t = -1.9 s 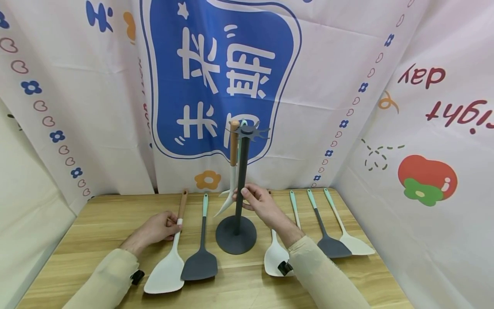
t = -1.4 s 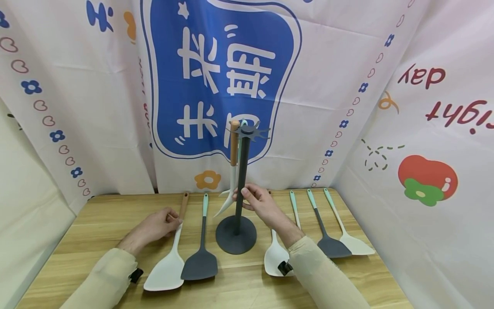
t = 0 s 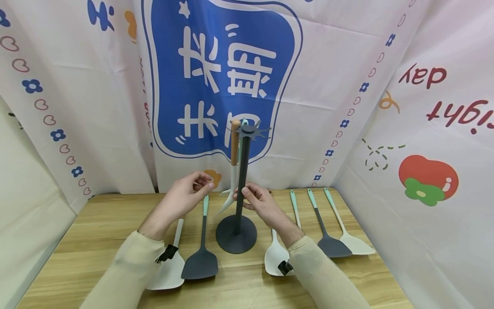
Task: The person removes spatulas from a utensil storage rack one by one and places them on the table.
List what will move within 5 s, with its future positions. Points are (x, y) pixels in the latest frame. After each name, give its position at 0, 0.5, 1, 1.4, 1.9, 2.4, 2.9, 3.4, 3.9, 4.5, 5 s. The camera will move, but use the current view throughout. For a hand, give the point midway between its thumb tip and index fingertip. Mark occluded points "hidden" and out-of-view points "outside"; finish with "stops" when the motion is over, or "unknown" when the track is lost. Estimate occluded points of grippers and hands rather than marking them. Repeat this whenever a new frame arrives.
white spatula with wooden handle: (233, 174) (233, 174) (233, 174) (234, 174) (233, 174) (229, 175) (221, 175) (214, 173) (208, 169) (199, 174) (189, 177)
left hand: (206, 183) (215, 171) (222, 164) (227, 161) (228, 162) (225, 163) (220, 162) (214, 159) (205, 155) (195, 158) (183, 161)

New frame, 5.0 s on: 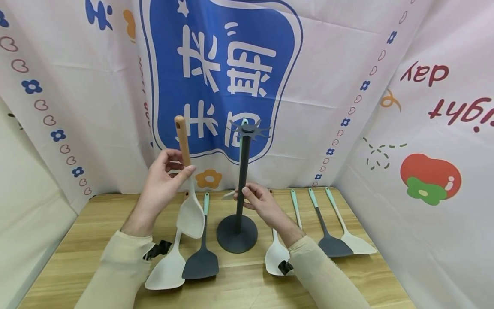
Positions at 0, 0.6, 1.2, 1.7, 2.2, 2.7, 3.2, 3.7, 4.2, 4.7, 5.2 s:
white spatula with wooden handle: (189, 177) (170, 184) (153, 192) (149, 204) (147, 215) (146, 225) (146, 233) (147, 237) stops
left hand: (183, 160) (163, 166) (147, 175) (145, 182) (145, 192) (146, 200) (147, 207) (150, 212) (153, 216) (152, 220) (154, 208)

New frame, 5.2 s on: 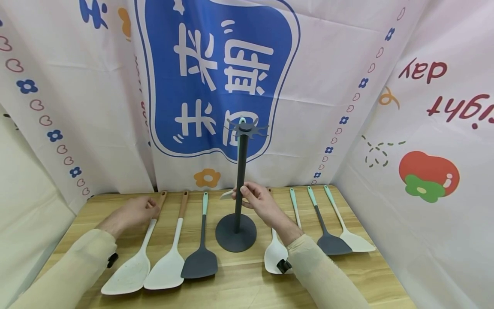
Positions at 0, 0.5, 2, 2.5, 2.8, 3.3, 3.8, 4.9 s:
cream spatula with mint handle: (239, 163) (239, 163) (239, 163) (239, 163) (239, 163) (238, 163) (236, 163) (223, 157)
left hand: (153, 208) (166, 194) (211, 159) (224, 152) (232, 151) (234, 152) (232, 150) (219, 144)

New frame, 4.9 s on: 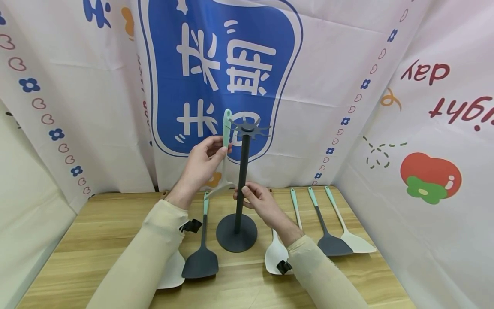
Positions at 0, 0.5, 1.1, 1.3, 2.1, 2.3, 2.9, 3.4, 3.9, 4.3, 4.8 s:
cream spatula with mint handle: (225, 157) (215, 160) (202, 161) (195, 163) (163, 170) (155, 172) (129, 182) (114, 195) (107, 211) (106, 223) (108, 234)
left hand: (221, 144) (211, 145) (196, 146) (189, 147) (158, 151) (149, 153) (123, 164) (111, 176) (107, 189) (105, 198) (109, 204)

